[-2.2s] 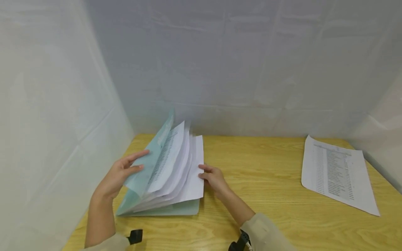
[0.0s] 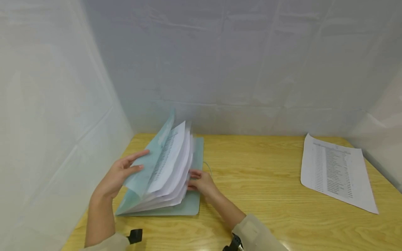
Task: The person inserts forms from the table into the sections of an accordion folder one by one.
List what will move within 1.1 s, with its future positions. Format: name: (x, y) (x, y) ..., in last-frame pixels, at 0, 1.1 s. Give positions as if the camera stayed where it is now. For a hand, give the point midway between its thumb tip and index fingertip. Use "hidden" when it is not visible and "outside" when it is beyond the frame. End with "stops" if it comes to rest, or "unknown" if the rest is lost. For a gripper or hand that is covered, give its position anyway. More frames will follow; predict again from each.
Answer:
right hand: (182, 175) (216, 165)

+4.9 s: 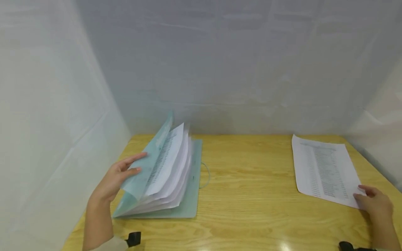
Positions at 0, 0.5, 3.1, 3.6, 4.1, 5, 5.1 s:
white printed form: (327, 172) (326, 171) hidden (293, 166) (285, 165) stops

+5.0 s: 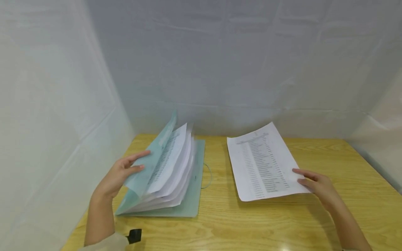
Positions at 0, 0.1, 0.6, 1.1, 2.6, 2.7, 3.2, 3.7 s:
white printed form: (264, 165) (263, 164) (254, 163) (254, 163) (236, 165) (236, 165) (230, 164) (223, 164)
right hand: (286, 172) (285, 171) (278, 168) (278, 168) (260, 167) (261, 167) (254, 167) (246, 167)

